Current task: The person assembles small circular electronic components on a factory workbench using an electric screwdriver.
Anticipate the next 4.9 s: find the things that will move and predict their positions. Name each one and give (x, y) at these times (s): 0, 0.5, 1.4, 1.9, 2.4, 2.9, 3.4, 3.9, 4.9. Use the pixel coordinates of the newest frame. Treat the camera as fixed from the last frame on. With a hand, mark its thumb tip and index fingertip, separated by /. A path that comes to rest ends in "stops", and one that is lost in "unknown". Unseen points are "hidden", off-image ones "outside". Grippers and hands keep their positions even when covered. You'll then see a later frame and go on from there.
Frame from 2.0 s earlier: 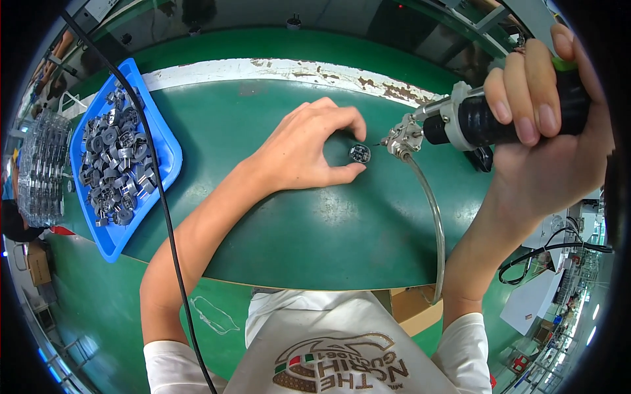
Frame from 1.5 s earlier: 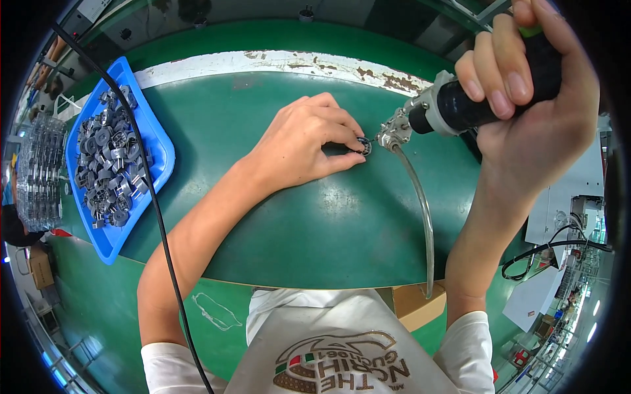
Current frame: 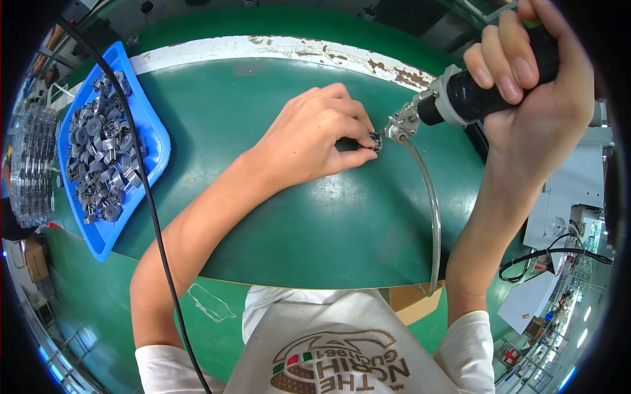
black electric screwdriver: (475, 95) (463, 82) (571, 122) (579, 130) (568, 105) (519, 101) (493, 94) (484, 90) (508, 101)
small round gray component: (250, 2) (250, 2) (250, 2) (316, 7) (371, 78) (370, 136) (369, 135) (371, 135) (360, 140)
left hand: (361, 153)/(366, 143) (361, 157)/(364, 147) (139, 86)/(133, 58) (311, 18)/outside (361, 96)/(363, 41) (360, 156)/(357, 136) (362, 154)/(360, 141) (364, 153)/(360, 141) (356, 164)/(365, 110)

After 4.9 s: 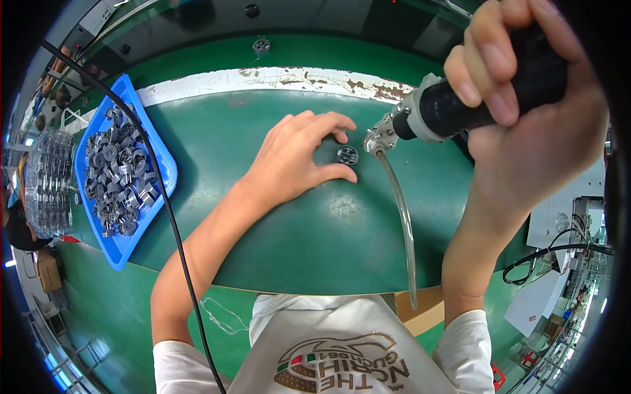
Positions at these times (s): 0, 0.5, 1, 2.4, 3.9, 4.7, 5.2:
black electric screwdriver: (463, 102) (452, 101) (441, 99) hidden (501, 109) (444, 97) (464, 98)
small round gray component: (347, 156) (355, 154) (357, 155) (208, 148) hidden hidden hidden
small round gray component: hidden hidden hidden (149, 62) (353, 147) stops
left hand: (345, 178)/(349, 127) (343, 168)/(347, 157) (345, 168)/(347, 159) (210, 159)/(204, 135) (354, 159)/(367, 104) (357, 165)/(357, 154) (358, 164)/(357, 154)
right hand: (558, 42)/(528, 43) (537, 38)/(507, 35) (512, 6)/(485, 15) unknown

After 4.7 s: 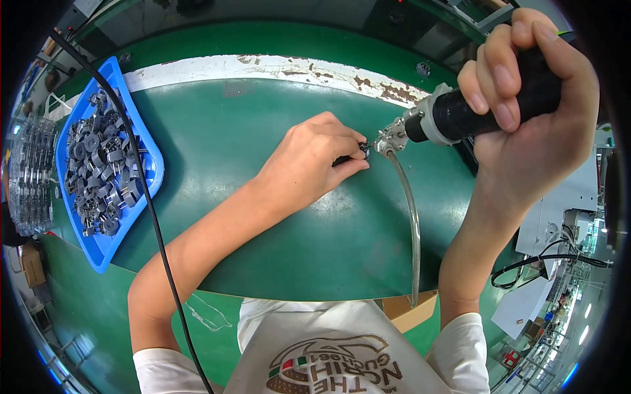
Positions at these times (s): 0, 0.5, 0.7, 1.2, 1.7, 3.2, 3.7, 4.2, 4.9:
black electric screwdriver: (470, 111) (489, 115) (496, 116) (513, 120) (495, 119) (446, 101) (573, 156) (566, 137) (534, 122)
small round gray component: (362, 151) (363, 150) (364, 150) (360, 148) (354, 154) (358, 151) (155, 145) hidden hidden
small round gray component: hidden (141, 50) (141, 50) (141, 50) (141, 50) (141, 50) (141, 50) (141, 50) (366, 132)
left hand: (356, 166)/(357, 155) (357, 166)/(358, 155) (358, 166)/(359, 154) (356, 168)/(352, 156) (348, 174)/(350, 138) (351, 167)/(352, 154) (163, 153)/(154, 131) (226, 49)/(217, 17) (340, 144)/(349, 91)

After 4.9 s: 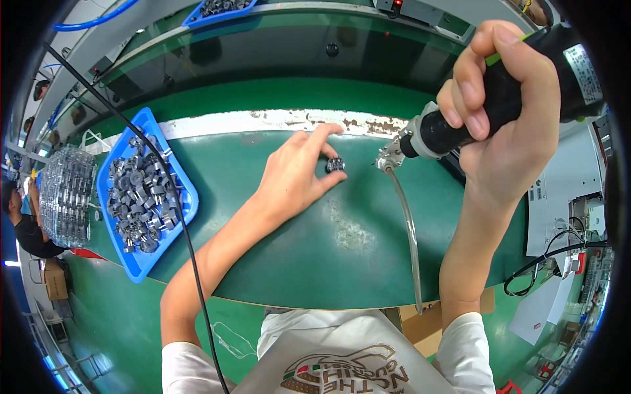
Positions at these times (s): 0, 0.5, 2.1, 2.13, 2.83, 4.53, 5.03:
black electric screwdriver: (458, 124) (406, 128) (387, 121) (404, 119) (424, 132) (425, 121) (521, 115)
small round gray component: (335, 165) (328, 171) (320, 171) (320, 171) (326, 179) (323, 178) hidden
left hand: (338, 177)/(339, 132) (343, 189)/(341, 179) (348, 189)/(340, 181) (346, 190)/(339, 182) (339, 199)/(342, 173) (342, 194)/(338, 183) (156, 184)/(144, 163)
right hand: (520, 40)/(477, 39) (448, 37)/(417, 46) (438, 24)/(415, 48) (447, 24)/(420, 46) (498, 49)/(455, 52) (457, 37)/(453, 64) (571, 73)/(546, 44)

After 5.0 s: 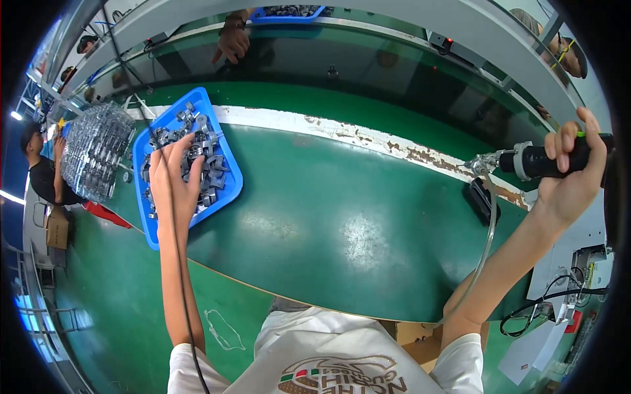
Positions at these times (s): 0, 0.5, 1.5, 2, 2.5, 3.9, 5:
black electric screwdriver: (542, 162) (546, 162) (467, 154) (444, 153) hidden (486, 147) (433, 151)
small round gray component: (332, 72) (332, 72) (375, 184) (376, 185) hidden (373, 189) (372, 191)
left hand: (201, 159)/(194, 136) (327, 88)/(320, 68) (368, 196)/(370, 186) (372, 203)/(376, 192) unknown
right hand: (590, 129)/(572, 101) (586, 119)/(571, 100) (535, 99)/(508, 107) (505, 99)/(485, 104) unknown

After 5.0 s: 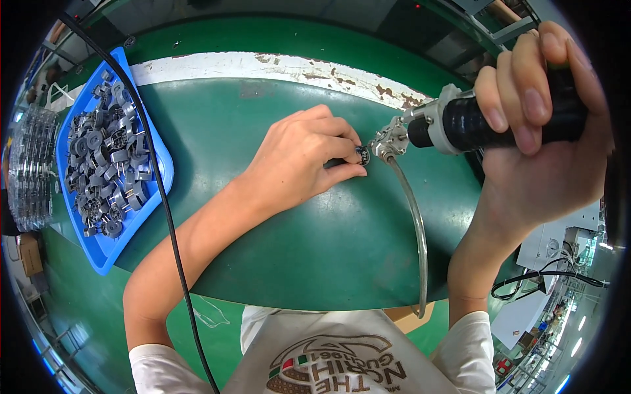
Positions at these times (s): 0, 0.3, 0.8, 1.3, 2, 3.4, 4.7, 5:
black electric screwdriver: (481, 121) (487, 123) (480, 111) (468, 106) (582, 140) (573, 127) (553, 143) (524, 129)
small round gray component: (361, 155) (368, 155) (368, 154) (367, 157) (165, 126) hidden hidden hidden
small round gray component: (129, 41) (129, 41) (129, 41) (129, 41) (129, 41) (129, 41) (391, 146) (392, 145)
left hand: (352, 172)/(350, 158) (358, 173)/(354, 160) (359, 173)/(354, 158) (358, 173)/(353, 160) (170, 134)/(163, 108) unknown
right hand: (569, 73)/(550, 60) (575, 78)/(555, 61) (557, 50)/(536, 45) (532, 18)/(516, 41) unknown

